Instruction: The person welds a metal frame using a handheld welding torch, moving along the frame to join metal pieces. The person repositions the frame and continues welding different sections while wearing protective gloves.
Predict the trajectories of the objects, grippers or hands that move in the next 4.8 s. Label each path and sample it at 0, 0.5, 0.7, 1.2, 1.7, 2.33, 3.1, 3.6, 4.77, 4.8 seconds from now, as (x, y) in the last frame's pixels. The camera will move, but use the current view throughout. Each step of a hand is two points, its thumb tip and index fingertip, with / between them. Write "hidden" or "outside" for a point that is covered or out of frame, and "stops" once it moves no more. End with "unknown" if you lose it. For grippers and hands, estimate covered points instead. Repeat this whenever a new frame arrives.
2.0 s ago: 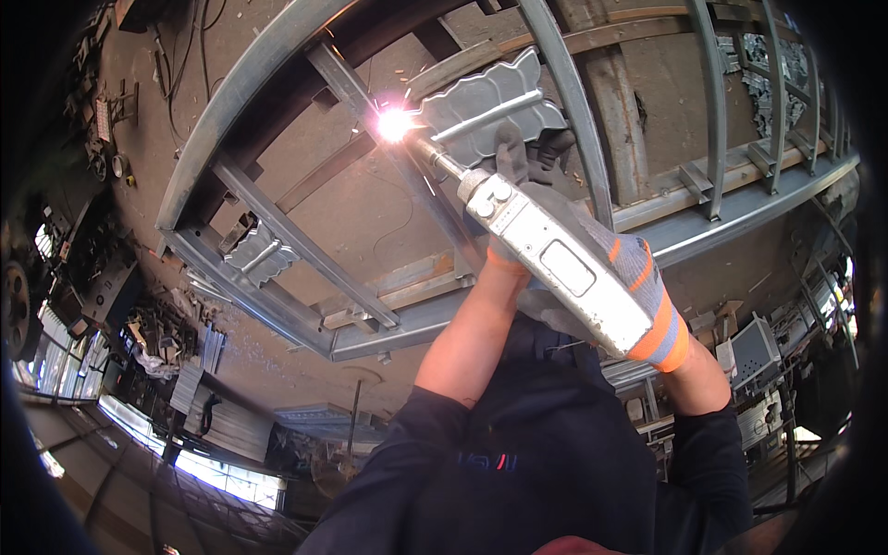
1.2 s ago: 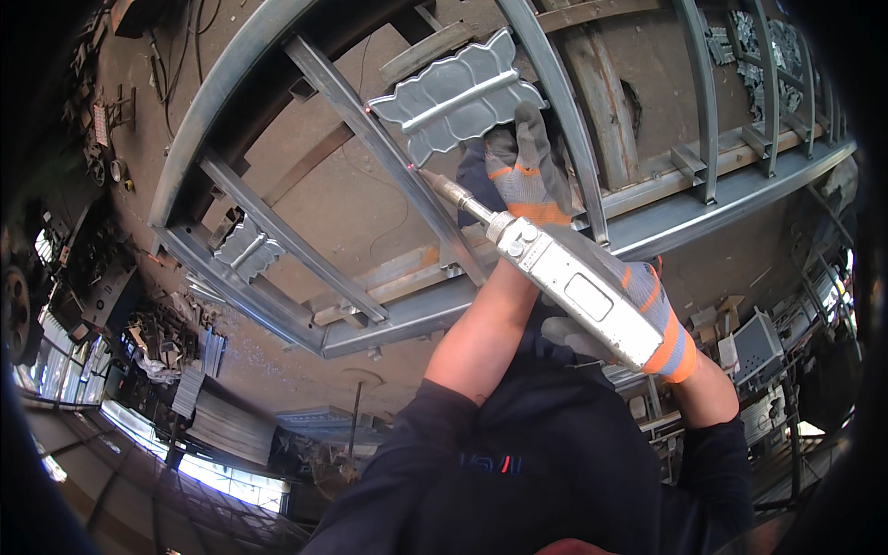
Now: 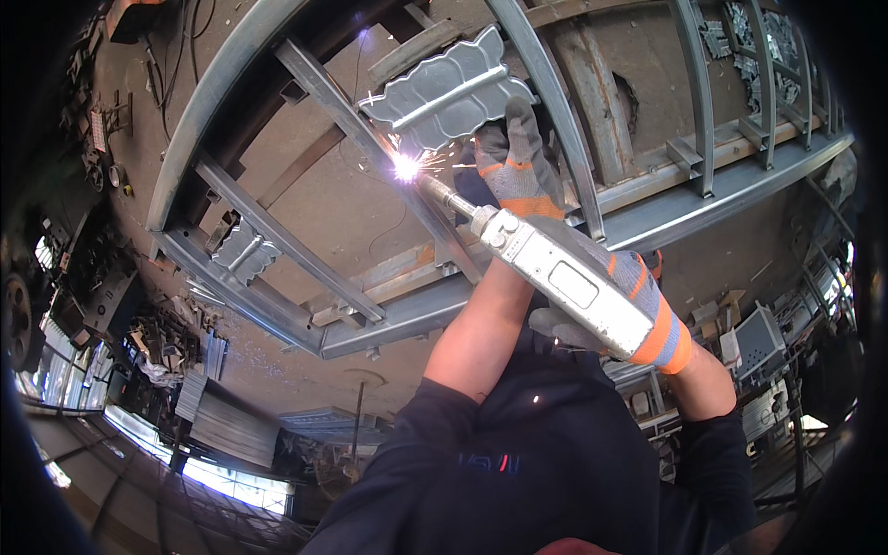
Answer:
silver handheld welding torch: (558, 273) (559, 277) (558, 278) (564, 285) (605, 324) (500, 240) (496, 238) (506, 239) (539, 313) (541, 312)
left hand: (509, 118)/(500, 104) (514, 120)/(501, 104) (512, 119)/(496, 104) (515, 115)/(507, 100) (504, 140)/(540, 140) (474, 127)/(500, 123) (486, 127)/(507, 126) (485, 126)/(511, 125) (505, 146)/(529, 146) (506, 155)/(528, 154)
right hand: (555, 323)/(532, 253) (560, 333)/(537, 262) (560, 333)/(536, 261) (557, 333)/(542, 258) (568, 365)/(588, 321) (491, 298)/(488, 252) (482, 292)/(480, 255) (480, 301)/(486, 253) (519, 353)/(537, 305) (521, 352)/(541, 302)

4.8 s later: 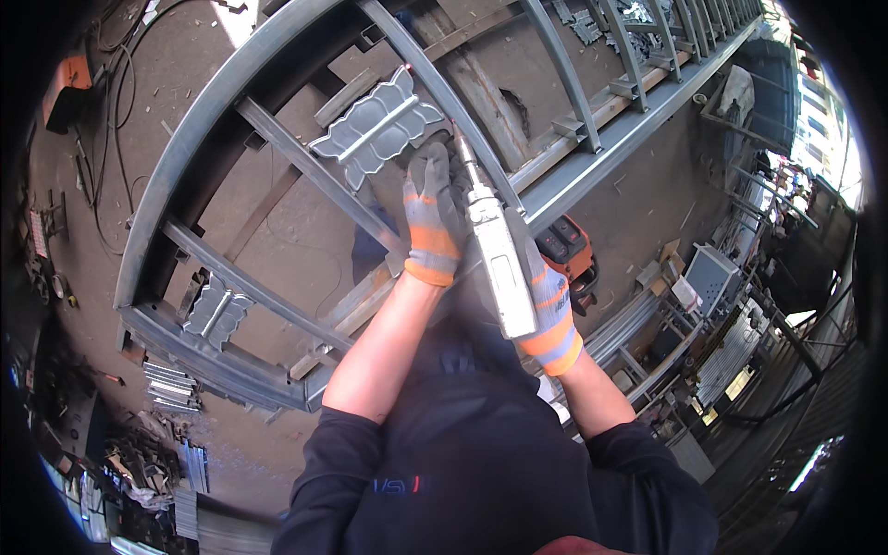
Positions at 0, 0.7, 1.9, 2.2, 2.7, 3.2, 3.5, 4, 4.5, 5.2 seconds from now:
silver handheld welding torch: (499, 255) (488, 256) (488, 254) (497, 274) (702, 396) (783, 273) (793, 301) (804, 327) (821, 257) (807, 162)
butterfly-shaped metal ornament: outside outside outside outside outside outside outside outside outside (573, 41)
left hand: (437, 150)/(452, 148) (455, 196)/(463, 181) (452, 192)/(463, 172) (452, 209)/(450, 179) (566, 315)/(559, 256) (765, 109)/(751, 97) (742, 54)/(714, 49) (717, 24)/(699, 42) outside (696, 57)/(692, 52)
right hand: (497, 294)/(497, 247) (483, 288)/(488, 234) (480, 286)/(485, 231) (495, 307)/(494, 260) (690, 413)/(714, 376) (779, 284)/(787, 263) (788, 309)/(796, 291) (786, 331)/(797, 310) (816, 271)/(825, 241) (803, 180)/(804, 151)

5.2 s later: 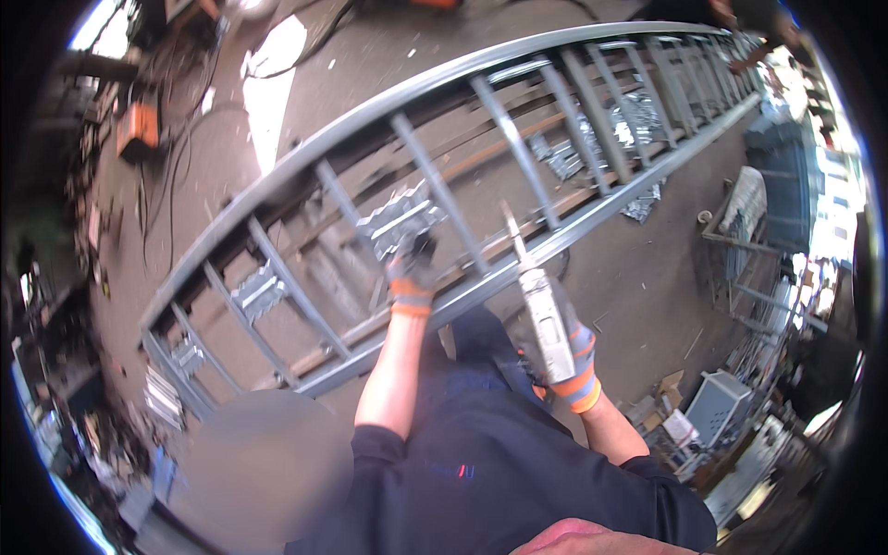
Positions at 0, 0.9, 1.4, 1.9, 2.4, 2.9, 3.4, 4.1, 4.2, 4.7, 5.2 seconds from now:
silver handheld welding torch: (545, 319) (431, 244) (412, 240) (409, 236) (398, 279) (382, 269) (395, 246) (394, 241) (394, 239) (398, 241) (403, 242)
butterfly-shaped metal ornament: (401, 221) (392, 200) (390, 205) (389, 202) (388, 204) (379, 207) (379, 201) (381, 201) (380, 201) stops
left hand: (407, 237)/(406, 233) (380, 199)/(387, 195) (386, 201)/(395, 198) (386, 198)/(396, 202) (386, 208)/(391, 206) (373, 211)/(384, 218) (372, 204)/(395, 210) (382, 205)/(406, 220) (380, 205)/(406, 218) (386, 208)/(405, 218) (379, 205)/(401, 214)
right hand: (526, 346)/(531, 307) (419, 266)/(418, 239) (412, 264)/(407, 237) (411, 258)/(402, 238) (396, 305)/(396, 280) (382, 301)/(384, 276) (395, 271)/(398, 258) (393, 265)/(397, 249) (393, 264)/(396, 248) (396, 266)/(400, 250) (400, 270)/(407, 257)

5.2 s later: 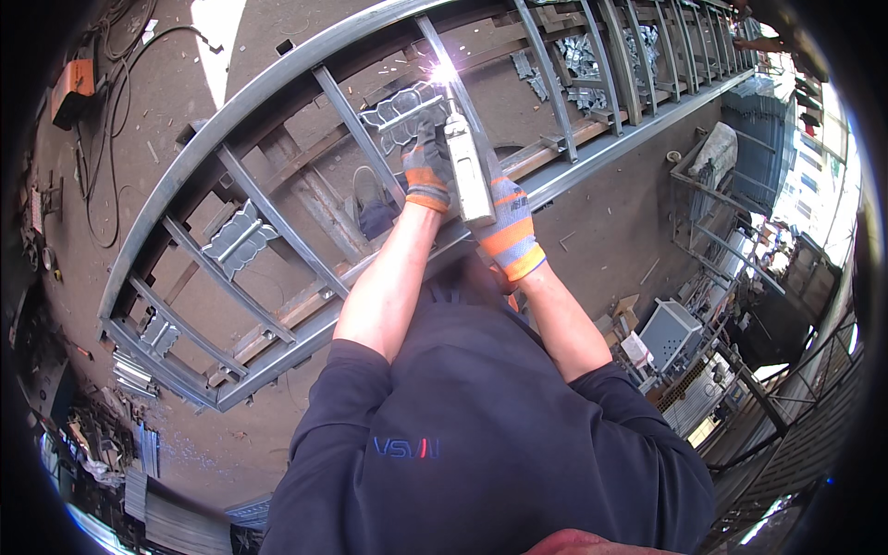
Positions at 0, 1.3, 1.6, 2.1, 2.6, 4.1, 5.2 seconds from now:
silver handheld welding torch: (468, 168) (493, 210) (490, 210) (484, 211) (486, 210) (509, 155) (530, 154)
butterfly-shaped metal ornament: (408, 114) (410, 109) (408, 110) (408, 110) (408, 110) (408, 110) (425, 101)
left hand: (424, 117)/(446, 130) (426, 126)/(422, 120) (431, 133)/(436, 129) (458, 166)/(469, 162) (462, 171)/(470, 165) (419, 136)/(418, 134) (399, 104)/(406, 105)
right hand: (464, 203)/(471, 187) (487, 235)/(489, 214) (483, 234)/(485, 214) (477, 234)/(483, 205) (479, 235)/(482, 215) (510, 188)/(495, 140) (532, 187)/(525, 141)

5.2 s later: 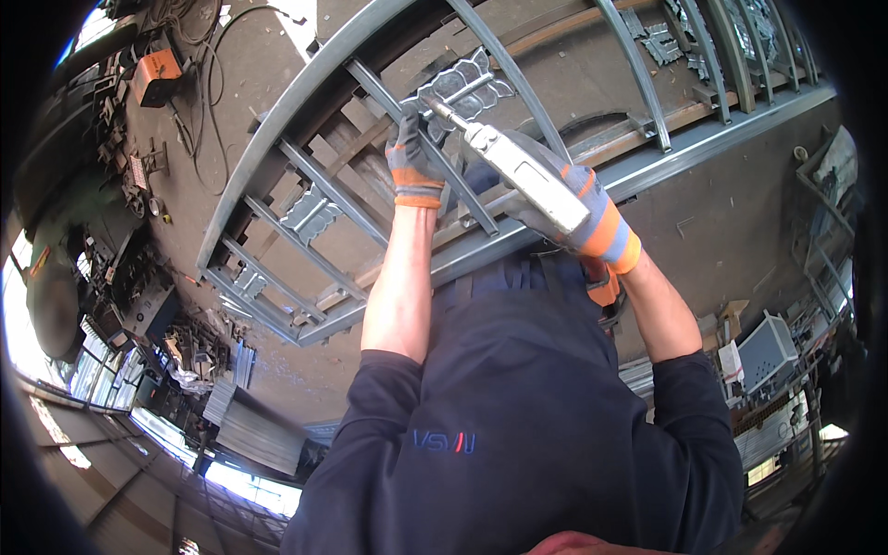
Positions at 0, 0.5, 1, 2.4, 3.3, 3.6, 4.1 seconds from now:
silver handheld welding torch: (524, 173) (512, 173) (502, 165) (492, 164) (555, 198) (553, 206) (547, 196)
left hand: (410, 110)/(421, 108) (418, 113)/(418, 113) (446, 149)/(438, 137) (440, 144)/(435, 132) (445, 144)/(447, 138) (461, 173)/(458, 164) (465, 168)/(473, 178)
right hand: (525, 213)/(515, 159) (509, 208)/(497, 155) (502, 199)/(490, 147) (490, 198)/(476, 141) (548, 234)/(538, 171) (551, 243)/(539, 181) (546, 231)/(530, 178)

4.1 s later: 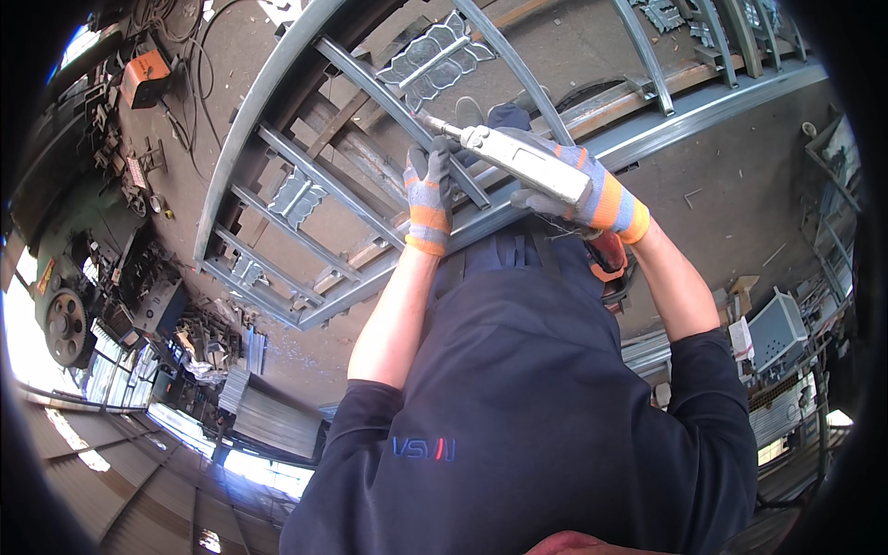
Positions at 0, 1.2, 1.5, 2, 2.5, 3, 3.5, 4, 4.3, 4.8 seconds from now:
silver handheld welding torch: (524, 162) (538, 162) (535, 158) (534, 157) (534, 157) (533, 159) (536, 153) (653, 301) (723, 361) (835, 360)
left hand: (435, 138)/(448, 149) (420, 125)/(443, 125) (440, 131)/(460, 140) (447, 130)/(461, 137) (450, 131)/(456, 131) (449, 132)/(454, 132) (450, 129)/(451, 128) (478, 304)/(487, 279) (542, 247)/(522, 227) (707, 277)/(675, 256)
right hand: (526, 203)/(503, 143) (535, 208)/(521, 144) (533, 199)/(515, 140) (536, 198)/(516, 144) (536, 199)/(516, 148) (534, 200)/(517, 150) (539, 198)/(518, 140) (621, 334)/(619, 293) (701, 389)/(708, 365) (817, 377)/(831, 353)

